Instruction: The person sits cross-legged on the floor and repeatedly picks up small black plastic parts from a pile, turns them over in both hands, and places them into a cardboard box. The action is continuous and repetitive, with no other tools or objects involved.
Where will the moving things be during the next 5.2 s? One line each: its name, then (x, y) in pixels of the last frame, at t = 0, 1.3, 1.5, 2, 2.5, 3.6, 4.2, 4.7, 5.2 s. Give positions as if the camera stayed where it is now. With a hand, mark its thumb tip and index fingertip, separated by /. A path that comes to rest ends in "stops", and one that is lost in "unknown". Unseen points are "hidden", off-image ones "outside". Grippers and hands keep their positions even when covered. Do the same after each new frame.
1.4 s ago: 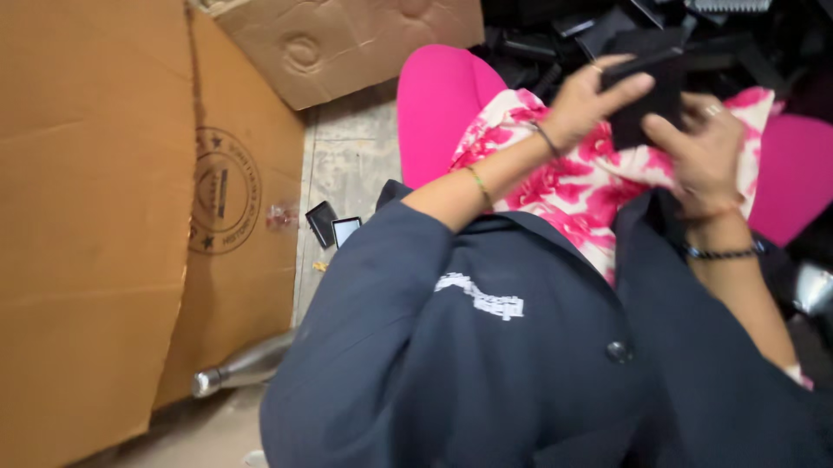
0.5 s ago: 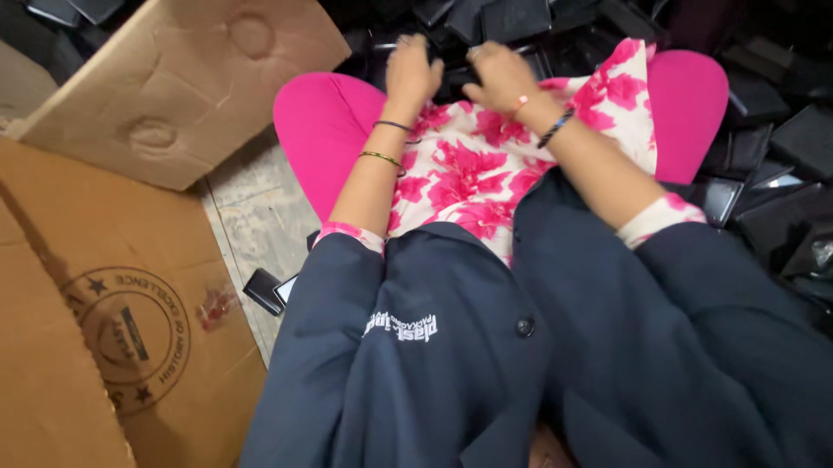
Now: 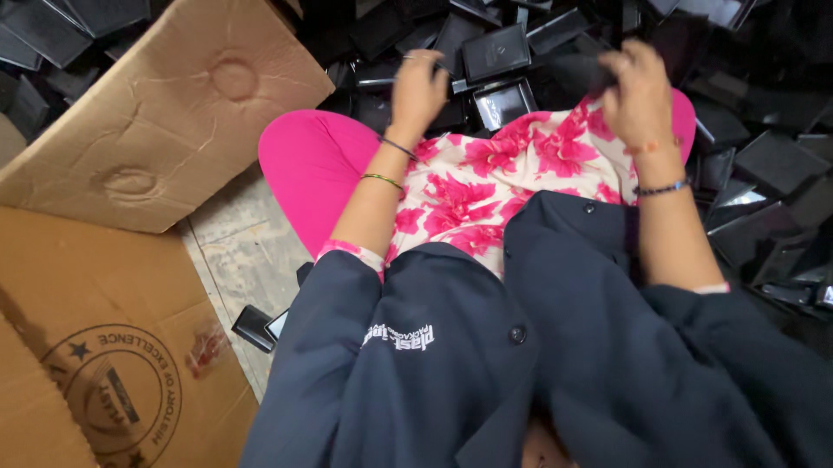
black plastic case with ribbed edge: (573, 74) (454, 66) (455, 64) (437, 80) (452, 83) hidden hidden hidden hidden
black plastic tray with ribbed edge: hidden outside outside outside outside outside (481, 2) (447, 59) (444, 69)
black plastic lid: hidden hidden hidden hidden hidden hidden (425, 52) (431, 75) hidden
left hand: (445, 68)/(440, 50) (417, 36)/(441, 23) (412, 44)/(440, 29) (396, 45)/(428, 41) (433, 58)/(423, 74) (473, 31)/outside (394, 0)/outside (408, 30)/(429, 14) (405, 38)/(435, 35)
right hand: (603, 89)/(604, 59) (462, 92)/(464, 62) (468, 89)/(468, 60) (438, 122)/(446, 76) (466, 87)/(475, 73) outside (497, 12)/outside (453, 72)/(455, 43) (444, 98)/(450, 62)

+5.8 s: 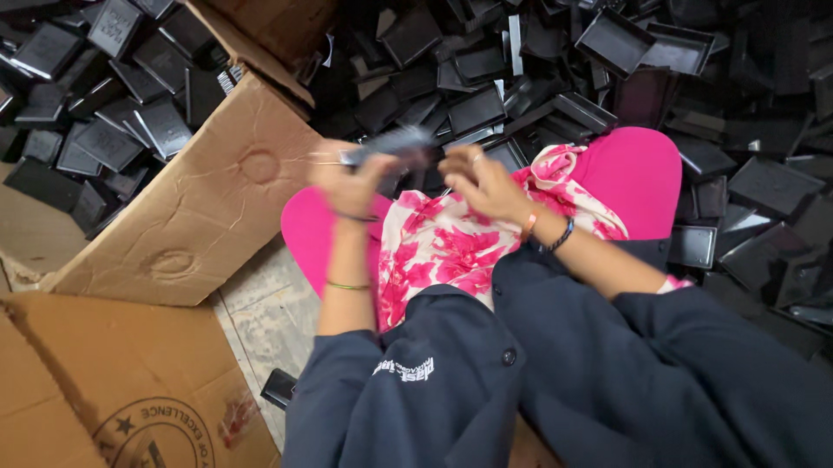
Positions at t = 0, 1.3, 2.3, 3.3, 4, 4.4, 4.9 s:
black plastic case with ribbed edge: hidden (465, 122) (451, 155) (114, 58) hidden hidden hidden
black plastic case: hidden hidden hidden hidden (433, 107) (405, 129) (477, 128)
left hand: (388, 156)/(357, 157) (429, 98)/(454, 97) (420, 126)/(444, 117) (170, 83)/(92, 90) (411, 83)/(435, 89) (396, 104)/(381, 94) (459, 120)/(458, 126)
right hand: (452, 178)/(454, 150) (488, 126)/(483, 97) (457, 174)/(458, 143) (505, 104)/(513, 84) (437, 103)/(445, 88) (455, 36)/(453, 17) (470, 107)/(480, 82)

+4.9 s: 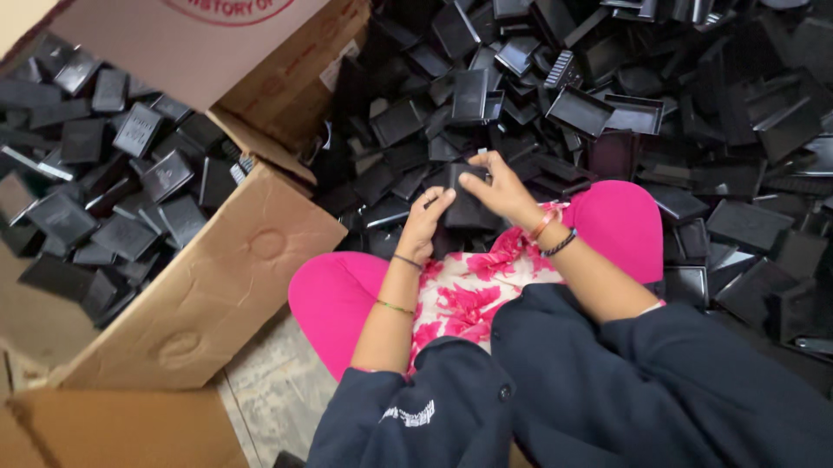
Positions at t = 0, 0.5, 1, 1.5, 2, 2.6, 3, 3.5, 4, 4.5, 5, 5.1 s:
black plastic case: (469, 198) (465, 237) (453, 245) (439, 247) (180, 177) hidden hidden hidden hidden hidden hidden hidden
black plastic case: (470, 95) (470, 95) (470, 95) (470, 95) (470, 96) (438, 154) (440, 223) (439, 217) (437, 217) (188, 182) hidden hidden
left hand: (451, 193)/(451, 197) (449, 204)/(460, 201) (409, 203)/(443, 202) (413, 219)/(409, 238) (208, 184)/(170, 193) (415, 181)/(413, 168) (407, 193)/(437, 192) (394, 196)/(418, 179) (435, 205)/(420, 185) (201, 172)/(141, 160) (392, 118)/(377, 85) (403, 111)/(389, 71)
right hand: (460, 181)/(467, 157) (459, 222)/(468, 178) (447, 255)/(450, 223) (457, 260)/(455, 237) (460, 126)/(475, 80) (425, 181)/(438, 132) (465, 248)/(449, 218) (449, 248)/(449, 209) (449, 255)/(448, 214) (453, 177)/(452, 152) (471, 130)/(460, 118) (460, 139)/(461, 124)

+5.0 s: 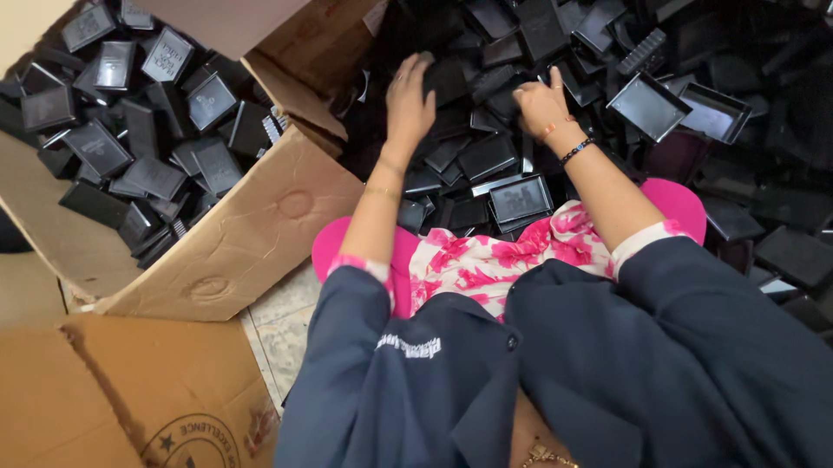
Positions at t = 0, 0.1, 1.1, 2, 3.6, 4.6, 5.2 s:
black plastic case: (510, 100) (511, 99) (456, 152) (455, 173) (153, 152) hidden hidden
left hand: (437, 88)/(426, 49) (450, 78)/(441, 31) (410, 118)/(436, 108) (414, 148)/(437, 136) (180, 139)/(131, 154) (413, 151)/(426, 133) (375, 142)/(415, 145)
right hand: (520, 109)/(511, 93) (507, 119)/(511, 102) (468, 179)/(470, 141) (458, 198)/(462, 165) (484, 42)/(474, 6) (459, 103)/(470, 66) (479, 134)/(486, 72)

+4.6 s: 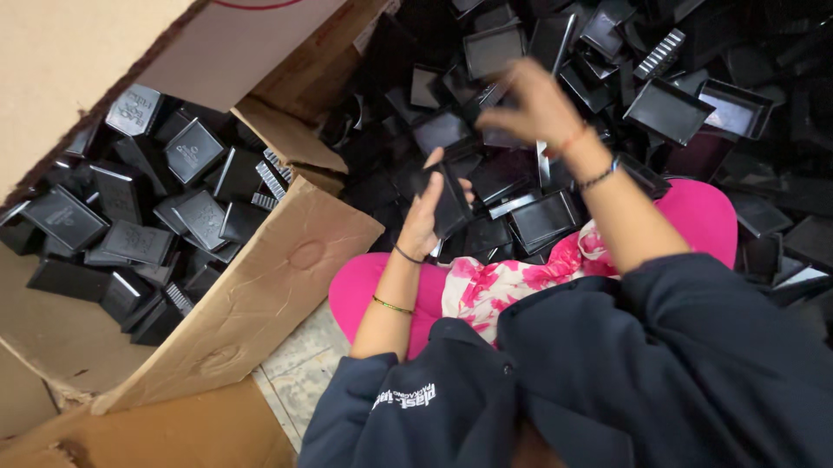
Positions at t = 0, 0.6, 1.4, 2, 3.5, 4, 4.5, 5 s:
black plastic case: (445, 199) (425, 203) (518, 243) (538, 257) (511, 250) (503, 250) (489, 245) hidden
left hand: (434, 177)/(442, 154) (389, 170)/(429, 166) (480, 193)/(523, 205) (499, 204)/(545, 208) (458, 241)/(482, 204) (504, 247)/(485, 209) (490, 259)/(479, 240) (224, 224)/(135, 276)
right hand: (480, 120)/(489, 80) (508, 153)/(513, 86) (538, 294)/(522, 235) (560, 306)/(547, 258) (532, 281)/(531, 236) (515, 284)/(510, 239) (519, 248)/(509, 230) (496, 171)/(481, 144)

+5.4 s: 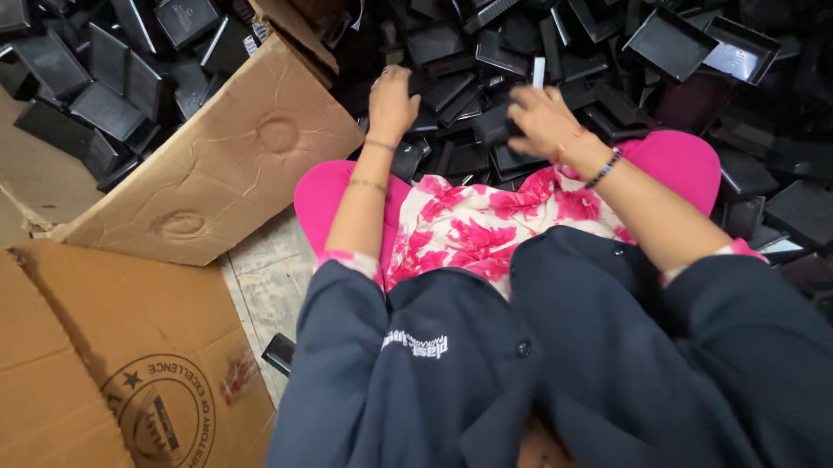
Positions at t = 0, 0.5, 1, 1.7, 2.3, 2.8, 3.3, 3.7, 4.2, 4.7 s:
black plastic lid: hidden (411, 95) (415, 123) (451, 136) (439, 155) (256, 86) (167, 36) stops
black plastic tray with ribbed edge: (496, 125) (492, 134) (490, 139) (474, 142) (451, 168) hidden hidden hidden hidden hidden
black plastic tray with ribbed edge: hidden hidden hidden hidden hidden hidden outside outside (433, 114) (454, 122)
black plastic lid: hidden hidden hidden hidden hidden hidden (546, 75) (575, 97) (542, 94) (477, 125)
left hand: (419, 93)/(410, 69) (399, 88)/(397, 60) (383, 104)/(421, 90) (423, 120)/(448, 99) (400, 128)/(436, 136) (239, 93)/(221, 111) (497, 27)/outside (480, 15)/(472, 1) (418, 127)/(428, 96) (444, 119)/(445, 87)
right hand: (512, 142)/(512, 114) (507, 154)/(506, 127) (493, 161)/(506, 142) (470, 149)/(479, 115) (445, 215)/(456, 162) (486, 121)/(501, 94) (537, 81)/(556, 53) (541, 113)/(591, 88) (538, 122)/(559, 94) (480, 160)/(486, 118)

